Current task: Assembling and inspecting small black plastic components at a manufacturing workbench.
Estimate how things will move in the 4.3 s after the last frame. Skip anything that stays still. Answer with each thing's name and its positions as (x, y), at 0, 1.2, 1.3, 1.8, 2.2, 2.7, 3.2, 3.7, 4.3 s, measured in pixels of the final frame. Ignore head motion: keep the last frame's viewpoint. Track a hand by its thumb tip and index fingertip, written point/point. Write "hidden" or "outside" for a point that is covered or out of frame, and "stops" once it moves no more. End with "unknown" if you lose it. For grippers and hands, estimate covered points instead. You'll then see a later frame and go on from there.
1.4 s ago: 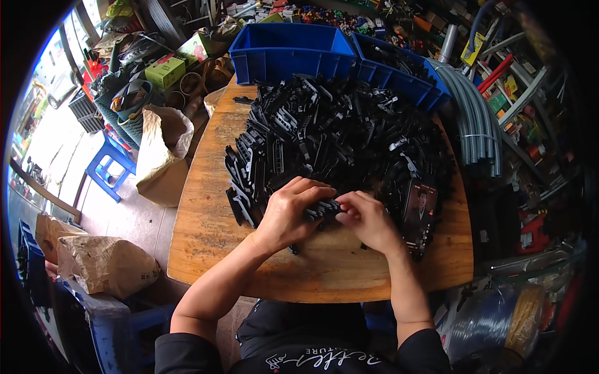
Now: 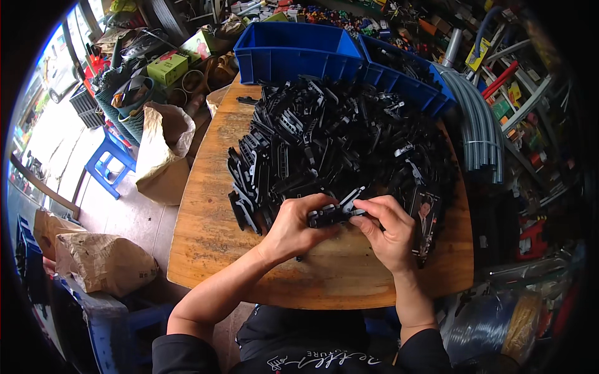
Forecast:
bunch of black plastic clips: (332, 214) (339, 215) (338, 213) (361, 221) (409, 82) hidden hidden hidden hidden
bunch of black plastic clips: hidden hidden hidden hidden hidden (302, 169) (308, 199) (339, 208) (347, 214)
small black plastic lever: hidden hidden hidden hidden hidden hidden (369, 194) (352, 224) (358, 219)
left hand: (338, 228)/(337, 207) (352, 237)/(344, 226) (351, 229)/(350, 217) (350, 214)/(365, 221) (319, 192)/(321, 169) (306, 178)/(311, 156) (305, 208)/(314, 197) (334, 223)/(340, 215) (350, 233)/(333, 221)
right hand: (352, 220)/(357, 202) (352, 224)/(357, 211) (356, 216)/(354, 202) (342, 229)/(362, 191) (415, 64)/(405, 68) (377, 199)/(377, 190) (366, 199)/(369, 187) (355, 230)/(360, 213) (355, 225)/(368, 196)

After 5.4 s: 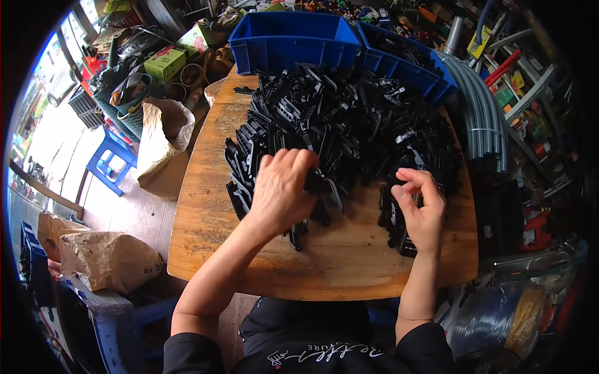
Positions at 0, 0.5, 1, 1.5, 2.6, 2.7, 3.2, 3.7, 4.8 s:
bunch of black plastic clips: (307, 180) (288, 173) (299, 181) (338, 206) (336, 209) (274, 147) (327, 218) (299, 176) (330, 199)
small black plastic lever: hidden hidden (363, 193) (353, 209) hidden hidden hidden hidden hidden
left hand: (306, 190)/(312, 168) (301, 178)/(301, 169) (304, 190)/(305, 179) (342, 222)/(339, 196) (344, 225)/(339, 211) (290, 156)/(296, 142) (324, 230)/(336, 211) (314, 189)/(316, 183) (336, 217)/(331, 197)
right hand: (389, 193)/(397, 179) (372, 199)/(379, 194) (360, 203)/(361, 188) (350, 216)/(356, 200) (348, 228)/(355, 198) (336, 202)/(344, 188) (351, 205)/(354, 198) (375, 179)/(370, 172) (346, 209)/(362, 174)

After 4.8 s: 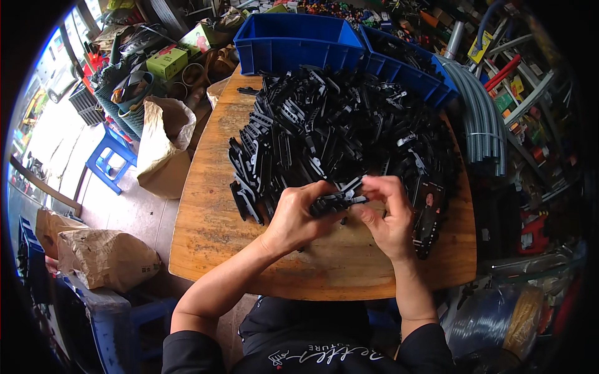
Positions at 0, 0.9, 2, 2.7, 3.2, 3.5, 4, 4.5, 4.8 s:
bunch of black plastic clips: (335, 199) (341, 211) (359, 199) hidden hidden hidden hidden hidden hidden
bunch of black plastic clips: hidden hidden hidden hidden (317, 163) (317, 164) (345, 199) (347, 203) (348, 210)
small black plastic lever: hidden hidden hidden hidden (344, 189) (351, 196) (355, 204) hidden hidden
left hand: (341, 216)/(335, 197) (354, 230)/(345, 213) (346, 188)/(358, 179) (281, 153)/(295, 140) (311, 162)/(324, 163) (322, 180)/(327, 170) (347, 219)/(344, 195) (344, 223)/(338, 202) (349, 226)/(336, 213)
right hand: (351, 209)/(367, 175) (353, 219)/(360, 201) (343, 212)/(363, 178) (438, 28)/(431, 34) (347, 191)/(347, 179) (350, 202)/(353, 184) (354, 212)/(358, 197) (354, 212)/(355, 192) (354, 214)/(358, 202)

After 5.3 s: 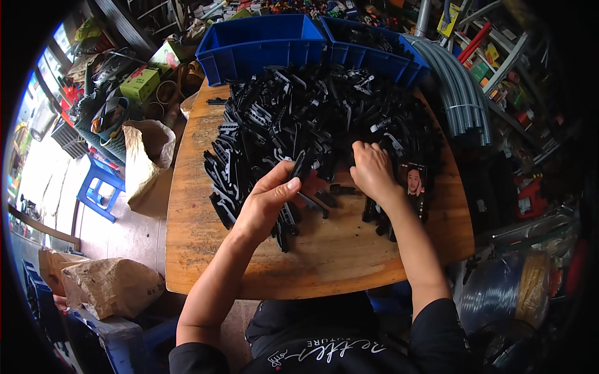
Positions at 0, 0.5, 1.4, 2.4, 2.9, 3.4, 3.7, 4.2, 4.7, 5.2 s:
bunch of black plastic clips: (299, 167) (289, 180) (298, 180) (321, 199) (321, 203) (324, 210) (323, 212) (279, 178) (294, 178) (290, 179)
left hand: (300, 180)/(310, 174) (311, 195)/(305, 183) (308, 194)/(308, 189) (326, 210)/(324, 186) (331, 217)/(327, 194) (332, 222)/(325, 201) (333, 228)/(323, 216) (304, 185)/(310, 174) (304, 189)/(308, 171) (308, 193)/(310, 186)
right hand: (356, 164)/(358, 149) (351, 188)/(351, 177) (337, 203)/(338, 187) (337, 210)/(343, 198) (336, 213)/(341, 195) (336, 215)/(343, 194) (329, 226)/(340, 205) (343, 183)/(336, 167) (344, 173)/(345, 162) (357, 172)/(355, 167)

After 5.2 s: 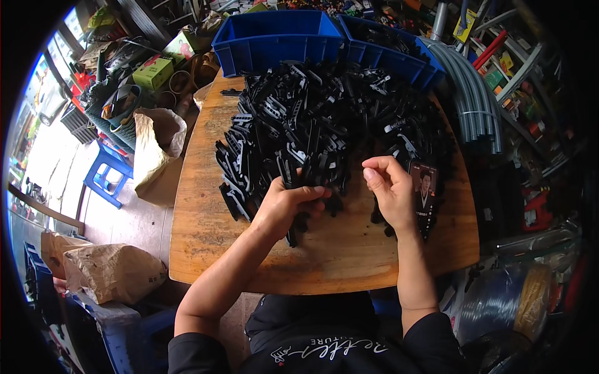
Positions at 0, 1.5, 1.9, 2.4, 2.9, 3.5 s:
bunch of black plastic clips: (301, 174) (316, 180) (323, 184) (330, 190) (329, 192) (324, 187)
left hand: (318, 188)/(321, 182) (323, 199)/(323, 191) (331, 201)/(327, 189) (337, 206)/(331, 191) (336, 211)/(332, 195) (331, 205)/(327, 195)
right hand: (368, 171)/(366, 166) (347, 196)/(348, 176) (348, 194)/(351, 179) (340, 202)/(347, 171) (340, 199)/(350, 186) (338, 191)/(341, 179)

